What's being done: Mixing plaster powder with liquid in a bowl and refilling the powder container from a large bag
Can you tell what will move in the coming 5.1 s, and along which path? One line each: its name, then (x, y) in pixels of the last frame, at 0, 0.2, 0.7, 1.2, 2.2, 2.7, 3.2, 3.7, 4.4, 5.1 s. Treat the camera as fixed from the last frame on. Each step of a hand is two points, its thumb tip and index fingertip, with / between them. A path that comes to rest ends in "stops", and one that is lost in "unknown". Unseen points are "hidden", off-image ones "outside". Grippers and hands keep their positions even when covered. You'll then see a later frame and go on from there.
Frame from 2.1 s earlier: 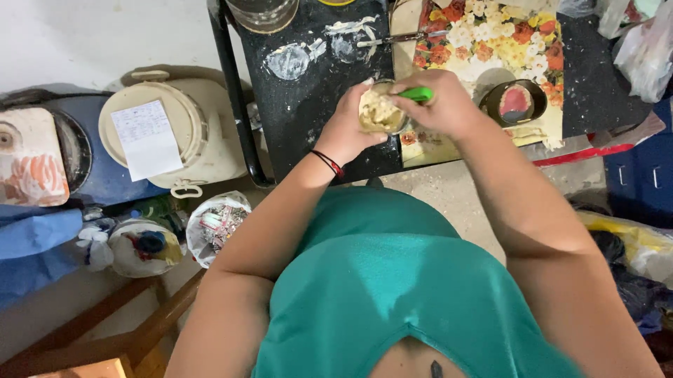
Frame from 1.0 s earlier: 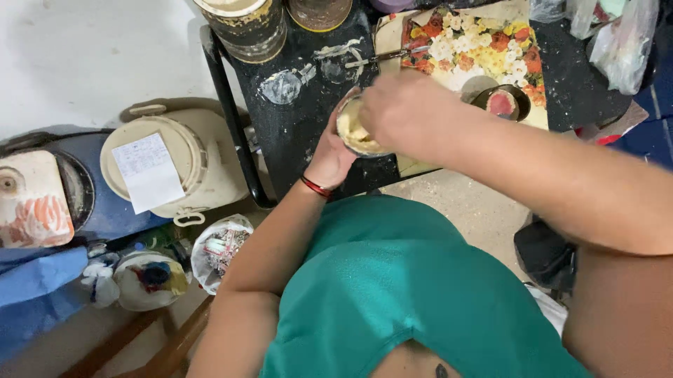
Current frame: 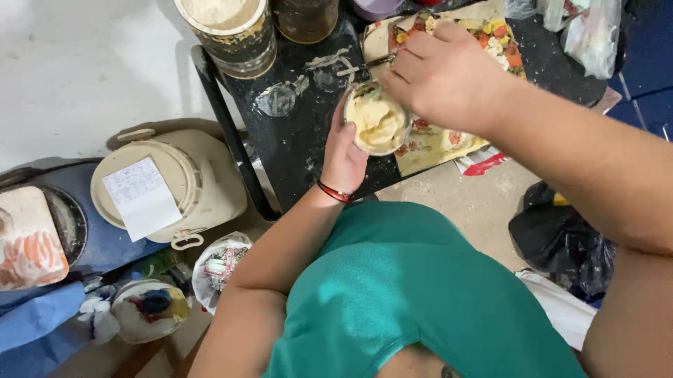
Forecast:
small clear mixing bowl: (377, 119) (377, 125) (378, 121) (398, 129) (414, 113) (408, 114) (386, 113) (389, 113) (396, 97) (437, 87)
green plastic spatula: (379, 94) (392, 101) (405, 124) (420, 112) hidden hidden hidden (409, 90) (454, 82) (499, 74)
left hand: (350, 123)/(355, 89) (357, 119)/(359, 102) (356, 106)/(348, 95) (372, 115)/(382, 102) (382, 114)/(403, 91) (371, 107)/(396, 89) (355, 104)/(369, 91) (353, 102)/(369, 89) (362, 93)/(381, 78) (410, 78)/(418, 62)
right hand: (404, 76)/(388, 73) (423, 92)/(407, 88) (433, 127)/(440, 136) (449, 112)/(449, 120) (476, 120)/(477, 117) (444, 101)/(465, 98) (446, 114)/(447, 125) (430, 89)/(440, 98) (461, 93)/(459, 96) (514, 71)/(516, 69)

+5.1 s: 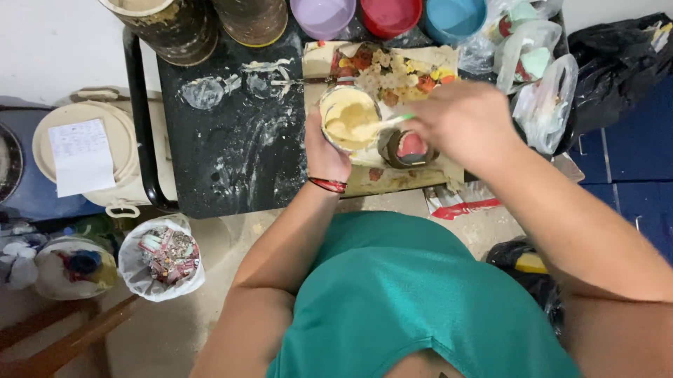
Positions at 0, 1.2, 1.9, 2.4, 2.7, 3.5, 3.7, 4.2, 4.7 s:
small clear mixing bowl: (350, 119) (361, 142) (368, 151) (385, 140) (374, 134) (357, 133) (354, 132) (371, 131) (366, 126)
green plastic spatula: (397, 120) (440, 136) (379, 150) (374, 112) (390, 100) (366, 150) (382, 130) (380, 115) hidden
left hand: (320, 102)/(338, 89) (322, 123)/(346, 111) (315, 117)/(367, 120) (352, 148)/(366, 112) (353, 125)/(348, 117) (326, 118)/(340, 102) (325, 123)/(344, 106) (335, 118)/(358, 105) (336, 111)/(350, 101)
right hand: (412, 120)/(413, 119) (448, 154)/(445, 149) (390, 134)/(385, 136) (408, 96)/(381, 95) (438, 112)/(420, 103) (399, 143)/(401, 158) (405, 158)/(413, 149) (417, 131)/(420, 138) (408, 137)/(409, 155)

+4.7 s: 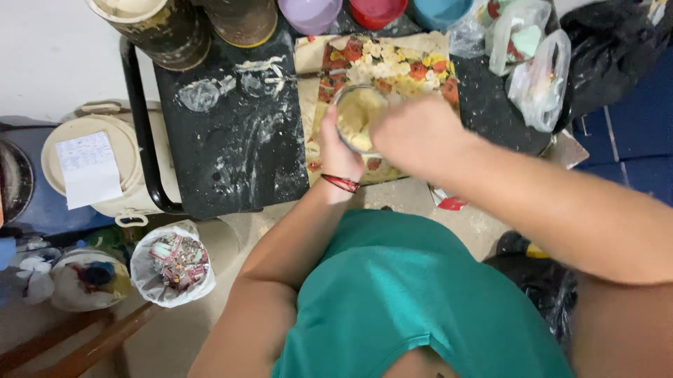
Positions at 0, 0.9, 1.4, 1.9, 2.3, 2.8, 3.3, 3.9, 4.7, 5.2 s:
small clear mixing bowl: (362, 119) (373, 125) (369, 126) (377, 129) (380, 130) (377, 131) (379, 129) (378, 130) (411, 135) (378, 118)
green plastic spatula: hidden hidden hidden (428, 124) (462, 144) (444, 162) (430, 152) (413, 153) (401, 110) (401, 143)
left hand: (331, 105)/(345, 95) (343, 110)/(361, 100) (345, 105)/(359, 100) (345, 109)/(365, 101) (349, 110)/(373, 105) (351, 112)/(364, 103) (348, 102)/(375, 98) (340, 96)/(381, 103) (387, 126)/(391, 106) (362, 105)/(351, 92)
right hand: (403, 125)/(405, 141) (412, 125)/(411, 139) (428, 123)/(429, 140) (433, 129)/(433, 121) (480, 151)/(469, 144) (453, 163)/(453, 170) (435, 160)/(429, 146) (422, 150)/(407, 144) (433, 85)/(420, 90) (413, 143)/(425, 154)

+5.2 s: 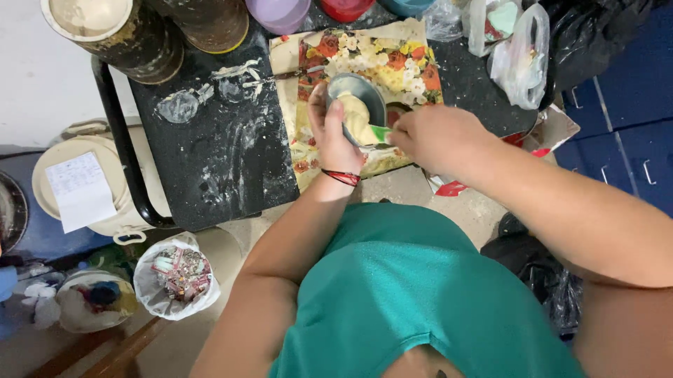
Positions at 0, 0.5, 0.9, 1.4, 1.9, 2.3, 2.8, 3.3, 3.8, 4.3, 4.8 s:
small clear mixing bowl: (357, 110) (370, 116) (365, 118) (355, 116) (360, 118) (377, 123) (390, 129) (358, 116) (352, 111) (359, 106) (341, 102)
green plastic spatula: (383, 134) (380, 93) (371, 124) (384, 114) (406, 118) (400, 130) (388, 126) (381, 138) (380, 133) (423, 112) (419, 117)
left hand: (340, 99)/(327, 87) (343, 108)/(354, 85) (339, 104)/(343, 86) (327, 100)/(332, 84) (326, 96)/(351, 88) (342, 96)/(367, 89) (355, 106)/(386, 97) (342, 102)/(336, 89) (331, 96)/(329, 78) (321, 93)/(343, 82) (301, 92)/(325, 81)
right hand: (394, 133)/(408, 142) (409, 81)/(401, 81) (387, 129)/(404, 137) (411, 113)/(414, 125) (429, 121)/(416, 113) (416, 134)/(416, 141) (413, 111)/(413, 104) (392, 142)/(406, 152) (391, 140)/(399, 139) (428, 118)/(427, 129) (437, 134)/(436, 124)

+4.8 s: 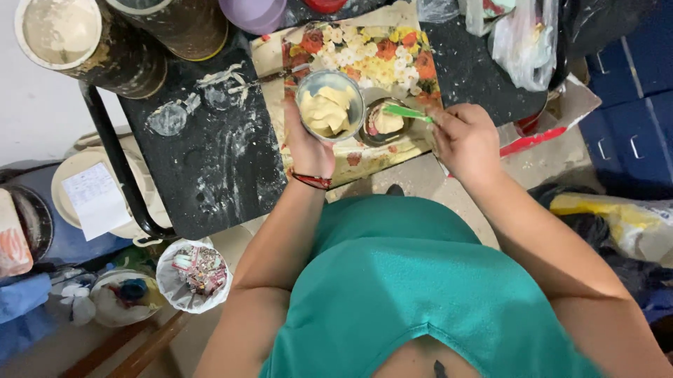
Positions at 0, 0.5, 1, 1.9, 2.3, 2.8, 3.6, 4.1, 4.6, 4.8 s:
small clear mixing bowl: (329, 105) (356, 109) (353, 108) (342, 110) (367, 120) (367, 116) (305, 106) (307, 112) (311, 113) (317, 115)
green plastic spatula: (414, 114) (383, 116) (387, 134) (419, 111) (378, 109) (385, 92) (416, 112) (413, 116) (414, 115) (419, 112)
left hand: (285, 101)/(312, 84) (341, 97)/(337, 76) (305, 100)/(334, 76) (304, 97)/(323, 81) (342, 109)/(350, 84) (354, 112)/(348, 88) (256, 99)/(278, 80) (261, 107)/(277, 91) (260, 112)/(280, 95) (276, 104)/(289, 90)
right hand: (434, 131)/(433, 120) (399, 128)/(394, 120) (394, 138)/(393, 154) (430, 125)/(429, 114) (401, 135)/(399, 123) (407, 106)/(404, 91) (423, 119)/(424, 112) (425, 120)/(416, 118) (427, 117)/(417, 117) (432, 116)/(425, 116)

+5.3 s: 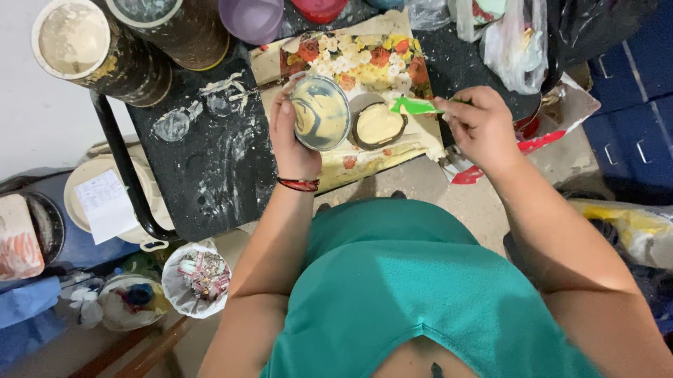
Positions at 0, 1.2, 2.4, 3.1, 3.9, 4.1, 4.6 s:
small clear mixing bowl: (319, 112) (248, 146) (232, 126) stops
green plastic spatula: (427, 107) (281, 141) (217, 118) stops
left hand: (287, 100)/(292, 86) (214, 144)/(221, 125) (228, 153)/(217, 161) (363, 139)/(351, 139) (362, 121)/(354, 125) (365, 125)/(356, 127) (363, 123)/(352, 124)
right hand: (445, 112)/(434, 106) (291, 154)/(288, 160) (265, 120)/(272, 113) (401, 123)/(404, 122) (409, 119)/(410, 118) (411, 116)/(409, 115) (411, 122)/(410, 120)

